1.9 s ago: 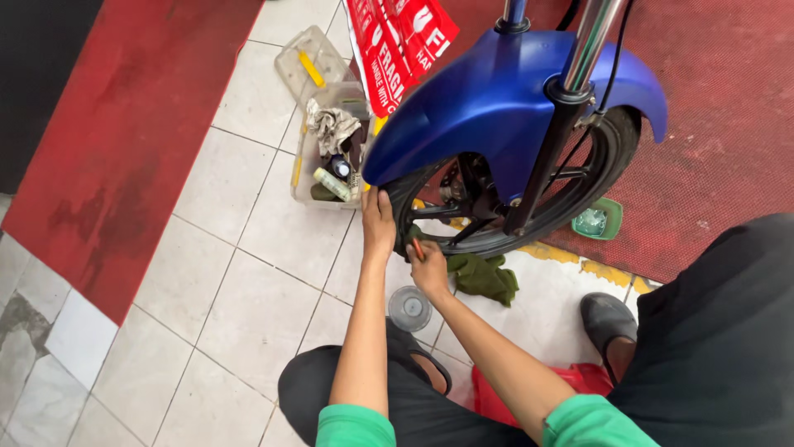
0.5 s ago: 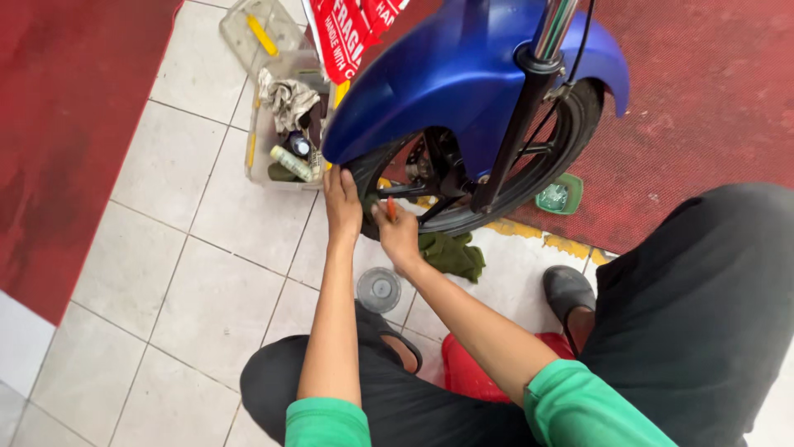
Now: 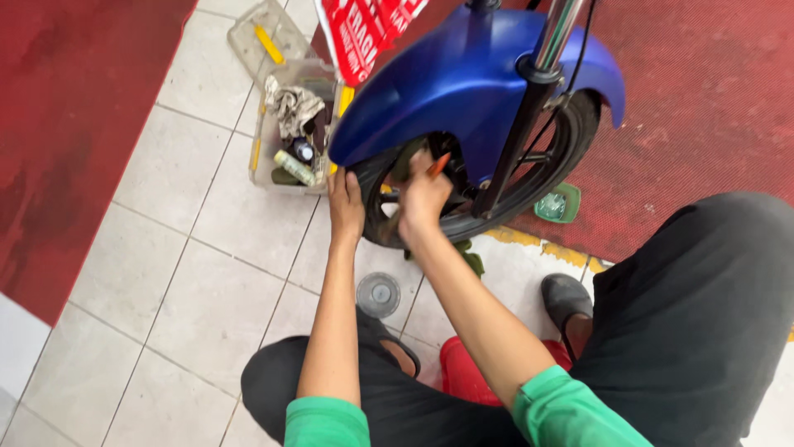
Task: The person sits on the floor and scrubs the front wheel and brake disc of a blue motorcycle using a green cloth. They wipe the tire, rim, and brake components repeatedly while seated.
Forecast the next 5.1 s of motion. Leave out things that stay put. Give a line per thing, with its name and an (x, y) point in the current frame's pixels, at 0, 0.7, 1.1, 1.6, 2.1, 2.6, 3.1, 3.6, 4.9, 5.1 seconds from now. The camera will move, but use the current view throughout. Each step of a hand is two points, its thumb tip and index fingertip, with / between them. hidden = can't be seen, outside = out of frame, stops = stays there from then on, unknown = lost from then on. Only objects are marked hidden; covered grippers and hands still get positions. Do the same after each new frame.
small green cloth with orange-handled brush: (422, 161) (383, 214) (430, 216) (384, 205) (390, 215) (387, 211) (384, 212) (385, 219) (413, 216) (379, 220)
left hand: (351, 167)/(342, 152) (353, 169)/(344, 158) (357, 165)/(349, 151) (353, 168)/(347, 155) (352, 167)/(345, 153) (355, 163)/(345, 151) (352, 166)/(342, 153) (352, 165)/(343, 151) (349, 159)/(344, 156) (338, 147)/(345, 147)
right hand: (413, 155)/(408, 154) (377, 214)/(378, 207) (416, 203)/(420, 202) (379, 207)/(386, 188) (382, 211)/(387, 190) (380, 217)/(381, 212) (375, 218)/(378, 220) (380, 221)/(379, 211) (408, 222)/(409, 222) (378, 228)/(376, 210)

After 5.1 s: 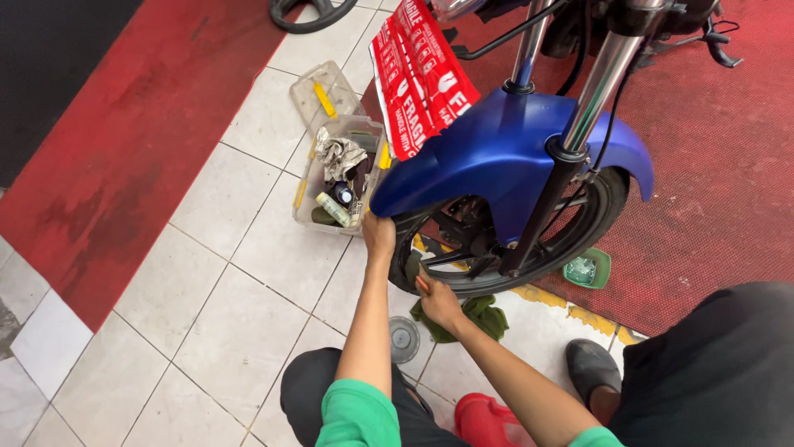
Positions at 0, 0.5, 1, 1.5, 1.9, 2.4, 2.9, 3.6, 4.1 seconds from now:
small green cloth with orange-handled brush: (416, 269) (469, 265) (424, 268) (430, 263) (419, 280) (422, 273) (428, 284) (428, 254) (421, 265)
left hand: (384, 199)/(390, 199) (374, 212)/(384, 212) (379, 217)/(392, 211) (379, 214)/(392, 206) (381, 216)/(396, 206) (382, 214)/(400, 209) (381, 221)/(398, 216) (384, 206)/(395, 209) (380, 207)/(390, 207)
right hand: (414, 277)/(414, 259) (459, 258)/(457, 264) (421, 271)/(426, 254) (423, 255)/(425, 247) (417, 291)/(419, 266) (422, 270)/(421, 249) (430, 294)/(423, 270) (418, 254)/(424, 255) (416, 266)/(419, 262)

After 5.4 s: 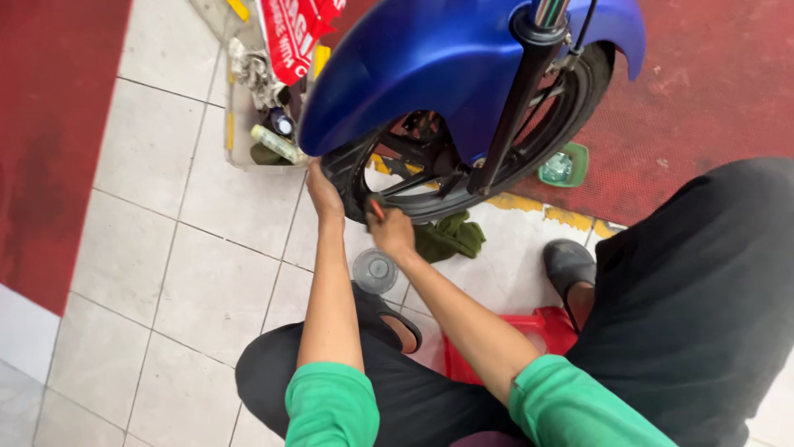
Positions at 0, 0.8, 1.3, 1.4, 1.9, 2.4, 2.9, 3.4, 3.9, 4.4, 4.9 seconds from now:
small green cloth with orange-handled brush: (375, 206) (446, 204) (441, 158) (427, 147) (421, 128) (425, 129) (433, 118) (430, 123) (443, 108) (447, 105) (436, 120)
black motorcycle front wheel: (464, 144) (464, 150) (466, 138) (466, 141) (468, 132) stops
left hand: (309, 146)/(329, 137) (313, 146)/(334, 137) (323, 154)/(334, 148) (331, 158)/(343, 150) (330, 144)/(342, 139) (331, 139)/(343, 133) (330, 143)/(341, 137) stops
right hand: (364, 214)/(370, 214) (431, 193)/(435, 201) (432, 166)/(444, 141) (423, 160)/(438, 124) (432, 129)/(422, 106) (430, 140)/(429, 99) (435, 136)/(445, 111) (435, 144)/(430, 114) (448, 139)/(445, 100) (444, 127)/(445, 100) (440, 139)/(431, 118)

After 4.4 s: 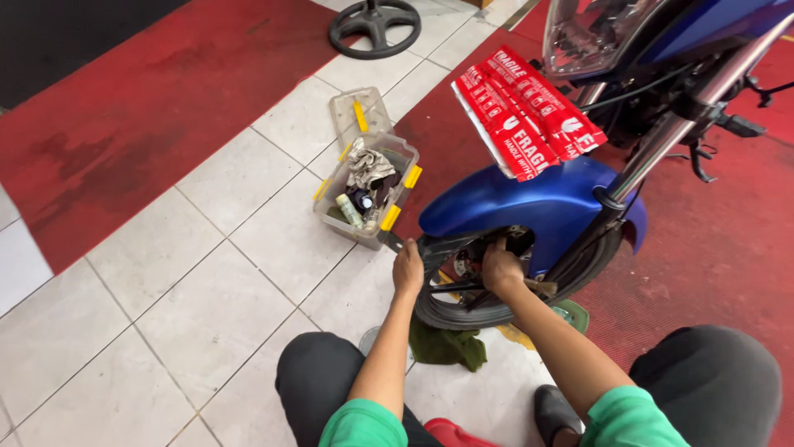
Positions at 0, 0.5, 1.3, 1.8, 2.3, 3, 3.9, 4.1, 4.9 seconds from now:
small green cloth with orange-handled brush: (496, 247) (486, 253) (480, 286) (488, 340) (437, 280) (427, 295) (487, 282) (482, 278) (483, 270)
black motorcycle front wheel: (514, 268) (514, 269) (510, 271) (500, 279) (505, 283) (499, 281) (507, 280) (507, 280) (495, 276)
left hand: (410, 236)/(415, 239) (408, 236)/(414, 239) (396, 246)/(405, 243) (386, 254)/(401, 250) (413, 230)/(413, 220) (410, 231)/(411, 228) (439, 263)/(434, 253) (440, 258)/(434, 250) (452, 245)/(443, 238)
right hand: (489, 261)/(496, 243) (486, 268)/(483, 251) (485, 294)/(485, 282) (483, 344)/(483, 340) (447, 298)/(453, 274) (428, 310)/(432, 297) (487, 295)/(490, 273) (479, 285)/(480, 282) (479, 273)/(479, 266)

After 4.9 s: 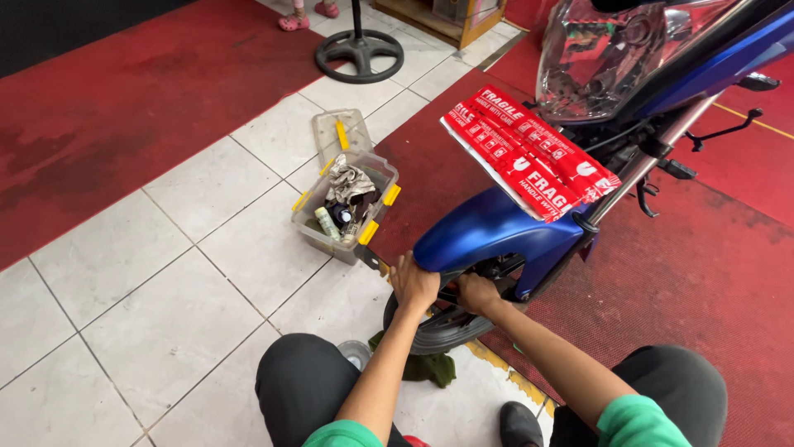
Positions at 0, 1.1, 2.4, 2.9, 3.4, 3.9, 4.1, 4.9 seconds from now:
small green cloth with orange-handled brush: (457, 287) (449, 289) (441, 293) (446, 349) (435, 286) (432, 280) (438, 293) (407, 305)
black motorcycle front wheel: (469, 292) (470, 290) (473, 300) (467, 293) (463, 296) (468, 298) (465, 296) (493, 298)
left hand: (430, 260)/(421, 253) (431, 257)/(422, 253) (395, 264)/(395, 263) (376, 259)/(377, 252) (381, 246)/(378, 239) (385, 243)/(386, 242) (383, 243)/(384, 241) (399, 250)/(397, 249)
right hand: (453, 289)/(453, 283) (457, 298)/(456, 292) (439, 306)/(439, 307) (441, 356)/(449, 343) (440, 275)/(428, 279) (426, 280)/(431, 272) (436, 304)/(439, 285) (401, 289)/(400, 289)

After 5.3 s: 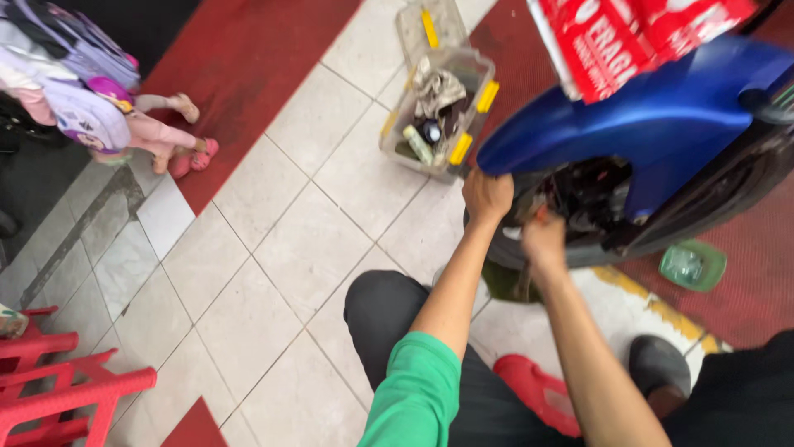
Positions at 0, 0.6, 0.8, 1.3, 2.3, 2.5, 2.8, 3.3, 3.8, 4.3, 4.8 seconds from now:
small green cloth with orange-handled brush: (540, 212) (495, 239) (504, 281) (487, 223) (485, 237) (498, 222) (502, 211) (497, 262) (486, 258) (483, 242) (488, 255)
black motorcycle front wheel: (620, 199) (601, 203) (594, 209) (578, 212) (586, 216) (590, 212) (580, 217) (582, 216) (585, 219) (590, 216) (600, 214)
left hand: (497, 152)/(496, 158) (476, 162)/(477, 158) (474, 159)/(473, 148) (462, 158)/(467, 152) (465, 162)/(467, 155) (470, 159)/(475, 151) (468, 166)/(470, 160) (466, 165)/(470, 160) (473, 169)/(471, 161) (471, 164)/(472, 159) (476, 162)/(478, 156)
right hand: (512, 215)/(510, 214) (498, 249)/(501, 229) (505, 287)/(506, 282) (484, 229)/(491, 216) (483, 254)/(484, 225) (494, 228)/(502, 208) (495, 227)/(504, 212) (494, 272)/(497, 246) (487, 271)/(490, 252) (486, 261)/(486, 236) (489, 266)/(490, 243)

